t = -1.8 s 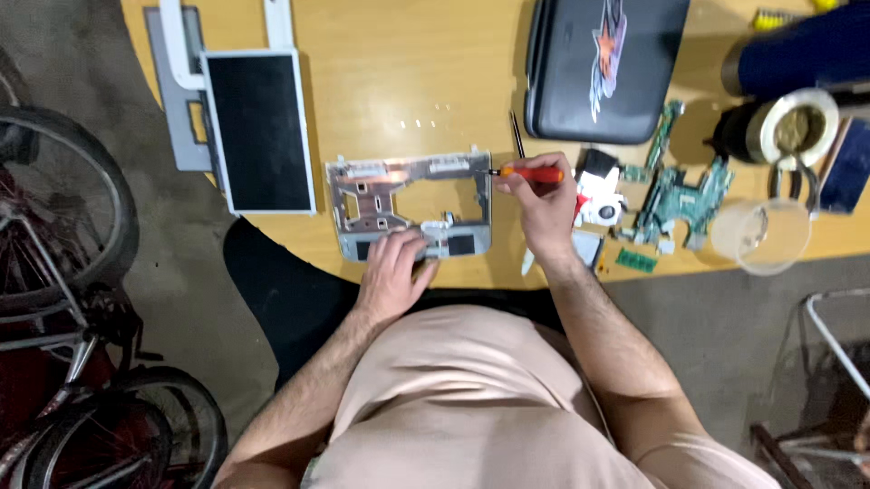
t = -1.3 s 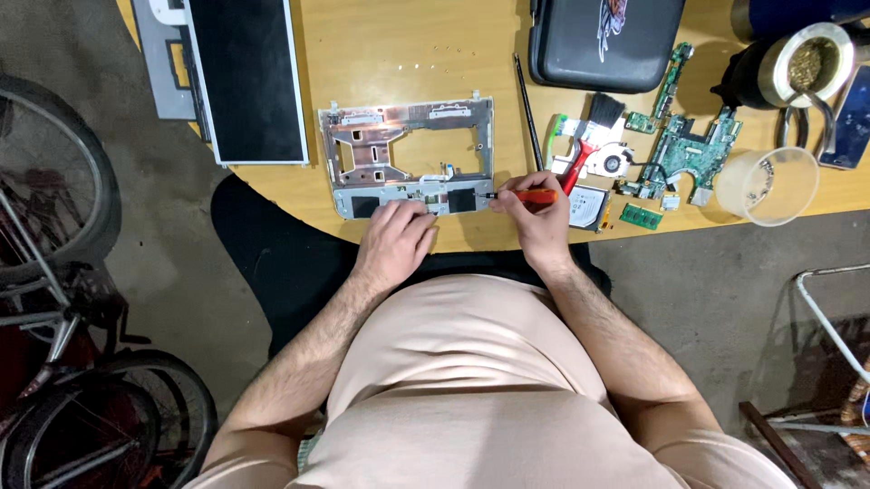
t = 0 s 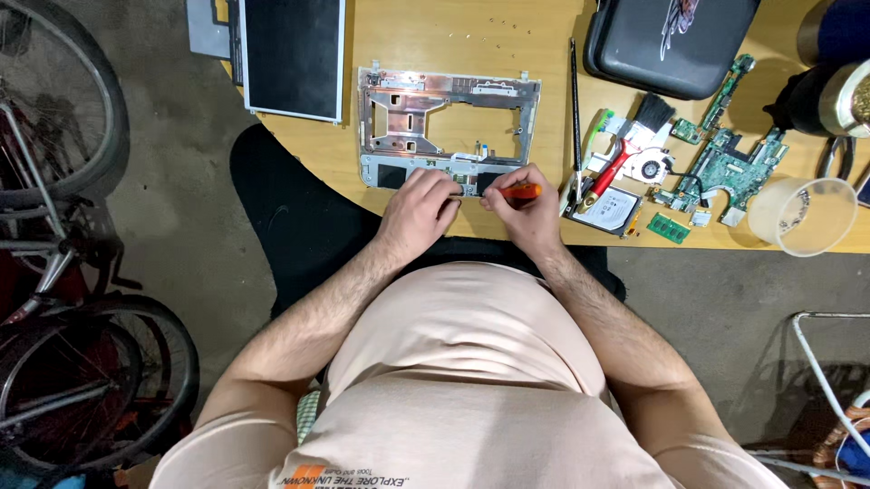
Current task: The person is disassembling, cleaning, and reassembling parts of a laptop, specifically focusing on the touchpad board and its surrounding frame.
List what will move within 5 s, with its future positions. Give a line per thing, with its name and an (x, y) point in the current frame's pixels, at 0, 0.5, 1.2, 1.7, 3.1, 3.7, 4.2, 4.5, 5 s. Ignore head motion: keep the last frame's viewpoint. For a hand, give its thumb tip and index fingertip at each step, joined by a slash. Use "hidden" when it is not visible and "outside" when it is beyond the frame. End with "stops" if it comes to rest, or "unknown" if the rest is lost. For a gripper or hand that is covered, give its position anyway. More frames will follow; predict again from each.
orange-handled screwdriver: (517, 192) (515, 189) (514, 189) (514, 188) (480, 195) stops
right hand: (487, 189)/(503, 187) (487, 186)/(504, 186) (486, 186)/(503, 185) (486, 185)/(503, 183) (480, 191)/(500, 202) (478, 200)/(501, 224) (477, 204)/(489, 204) (485, 206)/(494, 198) (480, 211)/(492, 194)

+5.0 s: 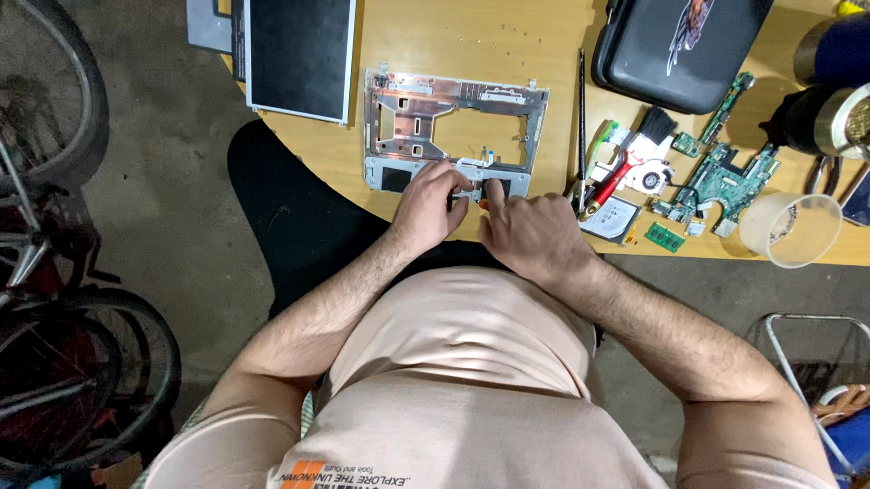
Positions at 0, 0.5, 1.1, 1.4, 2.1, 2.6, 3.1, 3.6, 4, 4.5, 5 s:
orange-handled screwdriver: (484, 204) (483, 205) (480, 203) (511, 208) (572, 97) (569, 87) (518, 145) (462, 170) stops
left hand: (465, 198)/(466, 190) (470, 203)/(469, 189) (470, 201)/(468, 188) (473, 197)/(468, 188) (473, 198)/(467, 188) (475, 196)/(468, 189) (368, 173)/(368, 169) (375, 182)/(367, 162) (401, 195)/(404, 168) stops
right hand: (488, 217)/(499, 200) (486, 214)/(499, 205) (486, 204)/(496, 214) (495, 220)/(498, 203) (555, 93)/(578, 85) (556, 78)/(575, 80) (496, 141)/(517, 132) (436, 182)/(458, 161) stops

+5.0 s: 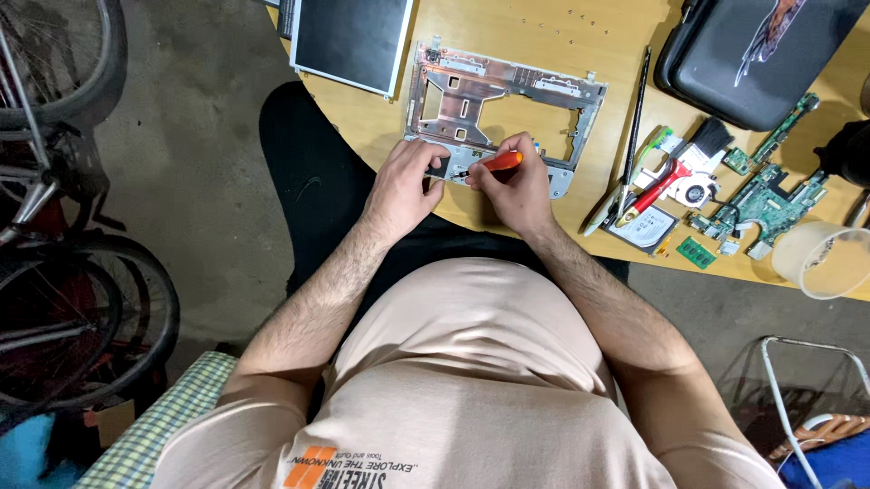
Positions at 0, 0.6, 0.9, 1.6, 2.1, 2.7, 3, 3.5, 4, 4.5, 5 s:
left hand: (436, 184)/(445, 157) (451, 185)/(447, 155) (448, 182)/(446, 153) (450, 181)/(438, 160) (443, 189)/(439, 168) (444, 205)/(450, 183) (445, 207)/(451, 182) (445, 205)/(451, 183) (442, 204)/(439, 173) (447, 209)/(451, 185) (447, 211)/(450, 189)
right hand: (476, 168)/(497, 156) (474, 168)/(494, 159) (474, 168)/(496, 159) (481, 170)/(504, 161) (475, 173)/(497, 163) (473, 172)/(494, 163) (474, 174)/(494, 164) (464, 192)/(458, 188) (451, 190)/(469, 183) (469, 194)/(481, 193) (467, 204)/(473, 198)

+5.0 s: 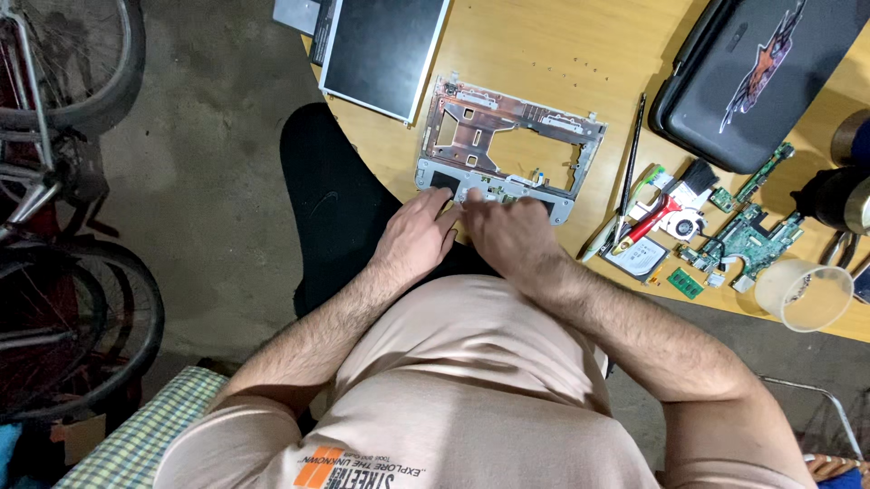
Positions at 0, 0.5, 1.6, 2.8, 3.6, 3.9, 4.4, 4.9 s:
orange-handled screwdriver: hidden (468, 207) (473, 206) (607, 153) (613, 117) (615, 116) (602, 202) (599, 221)
left hand: (454, 230)/(458, 210) (454, 229)/(456, 208) (454, 231)/(459, 209) (454, 228)/(458, 202) (455, 220)/(451, 206) (457, 220)/(454, 206) (458, 219)/(453, 207) (481, 232)/(482, 219)
right hand: (477, 223)/(481, 217) (477, 217)/(490, 210) (477, 212)/(492, 210) (618, 144)/(611, 143) (604, 107)/(621, 111) (605, 108)/(624, 110) (600, 190)/(603, 192) (579, 212)/(594, 212)

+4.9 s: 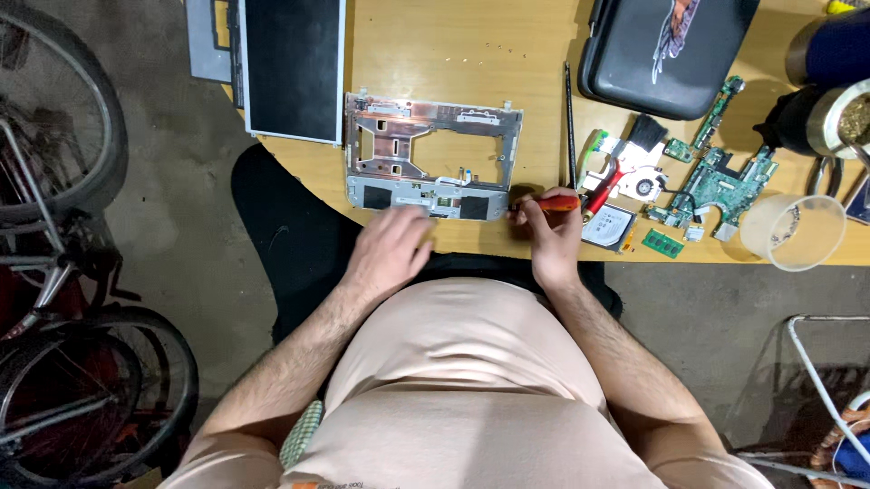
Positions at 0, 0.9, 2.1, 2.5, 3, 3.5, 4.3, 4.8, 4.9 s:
left hand: (433, 239)/(431, 227) (488, 223)/(493, 208) (489, 228)/(501, 200) stops

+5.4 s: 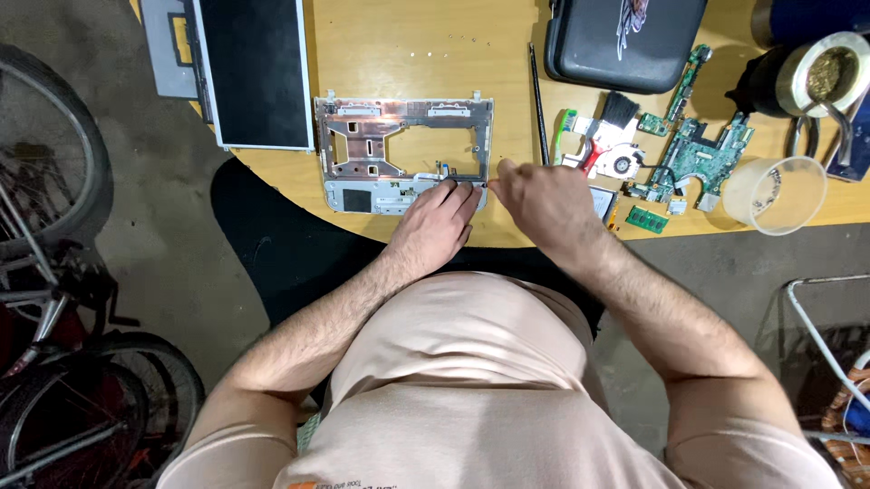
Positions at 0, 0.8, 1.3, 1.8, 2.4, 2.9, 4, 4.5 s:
orange-handled screwdriver: (491, 183) (487, 189) (490, 187) (489, 189) hidden hidden (522, 74) (521, 94)
left hand: (470, 225)/(476, 193) (468, 228)/(477, 195) (465, 228)/(476, 193) (464, 229)/(476, 197) (464, 233)/(474, 201) (463, 233)/(474, 197) (376, 221)/(372, 209) (363, 233)/(347, 213)
right hand: (500, 183)/(517, 189) (491, 187)/(515, 194) (492, 183)/(516, 190) (495, 188)/(514, 197) (493, 187)/(506, 195) (487, 193)/(499, 194) (512, 72)/(524, 64) (519, 82)/(528, 79)

